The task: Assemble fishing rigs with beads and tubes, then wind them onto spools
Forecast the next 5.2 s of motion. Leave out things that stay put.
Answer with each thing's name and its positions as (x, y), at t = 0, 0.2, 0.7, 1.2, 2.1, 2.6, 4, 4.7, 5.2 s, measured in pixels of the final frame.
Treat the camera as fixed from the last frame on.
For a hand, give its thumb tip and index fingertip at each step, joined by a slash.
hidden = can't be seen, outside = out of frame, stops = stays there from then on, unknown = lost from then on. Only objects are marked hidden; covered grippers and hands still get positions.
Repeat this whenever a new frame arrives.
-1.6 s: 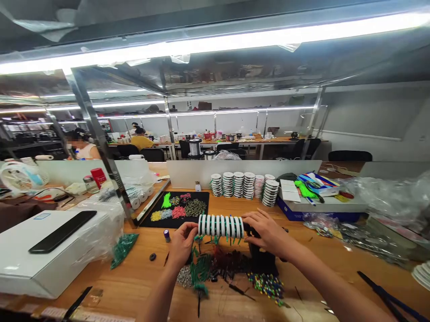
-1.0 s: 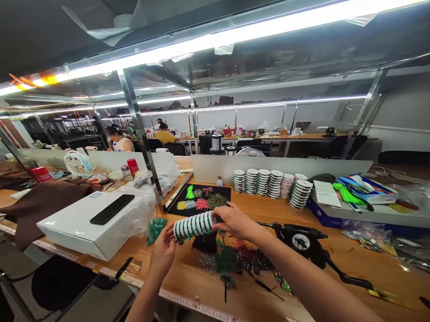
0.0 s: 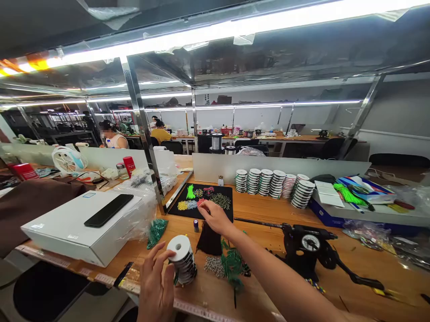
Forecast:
stack of white spools wound with green rigs: (182, 260) (183, 259) (181, 257) (176, 266) (177, 262) (183, 259) (180, 259) (169, 258) (173, 263)
small purple and grey stamp: (196, 225) (197, 223) (189, 234) (179, 253) (188, 248) (205, 236) (200, 242) (189, 251) (209, 246)
left hand: (170, 262)/(177, 255) (171, 262)/(176, 254) (190, 259)/(176, 254) (184, 267)/(175, 258) (173, 258)/(160, 257) (186, 256)/(172, 251) (177, 259)/(161, 247) (161, 260)/(142, 243) (163, 270)/(158, 243)
right hand: (198, 211)/(195, 213) (197, 230)/(194, 216) (188, 229)/(185, 223) (179, 254)/(171, 246) (183, 247)/(182, 239) (205, 231)/(204, 224) (195, 236)/(197, 232) (182, 253)/(183, 248) (205, 243)/(206, 239)

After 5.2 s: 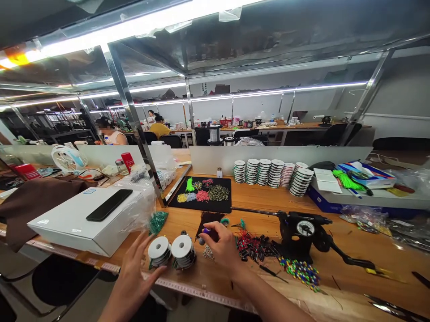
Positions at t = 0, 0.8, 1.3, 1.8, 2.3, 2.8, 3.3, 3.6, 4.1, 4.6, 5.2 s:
stack of white spools wound with green rigs: (171, 252) (181, 252) (180, 250) (185, 251) (176, 245) (185, 251) (173, 241) (188, 249) (186, 248) (187, 244) (154, 245)
small purple and grey stamp: (204, 236) (195, 239) (196, 245) (210, 235) (192, 247) (213, 247) (191, 248) (211, 238) (214, 264) (205, 270) (191, 239)
left hand: (162, 259)/(156, 235) (169, 254)/(183, 234) (172, 251)/(186, 235) (176, 257)/(192, 240) (173, 243)/(182, 228) (179, 261)/(195, 242) (171, 241)/(180, 225) (181, 257)/(192, 239) (188, 256)/(186, 221) (192, 250)/(181, 222) (152, 247)/(141, 215)
right hand: (201, 233)/(202, 229) (190, 237)/(193, 234) (192, 245)/(192, 243) (208, 233)/(210, 230) (191, 250)/(189, 247) (213, 244)/(213, 240) (189, 255)/(186, 253) (208, 237)/(208, 234) (210, 258)/(207, 246) (198, 262)/(191, 255) (191, 237)/(187, 233)

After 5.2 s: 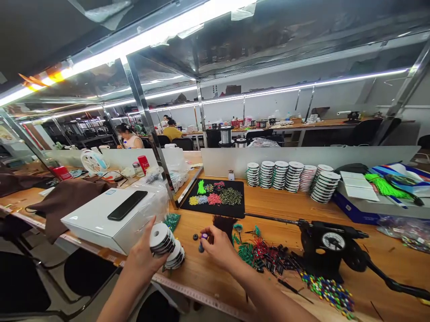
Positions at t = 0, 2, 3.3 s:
stack of white spools wound with green rigs: (167, 246) (224, 167) (307, 173)
small purple and grey stamp: (203, 242) (208, 210) hidden
left hand: (165, 248)/(154, 215) (230, 184)/(223, 175) (304, 189)/(296, 179)
right hand: (202, 240)/(198, 236) (246, 157)/(232, 154) (322, 167)/(317, 167)

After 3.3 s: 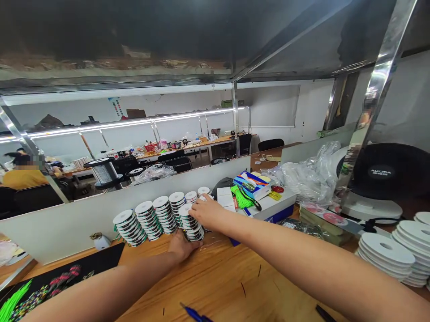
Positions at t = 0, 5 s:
stack of white spools wound with green rigs: (191, 223) (173, 259)
left hand: (198, 241)/(189, 230) outside

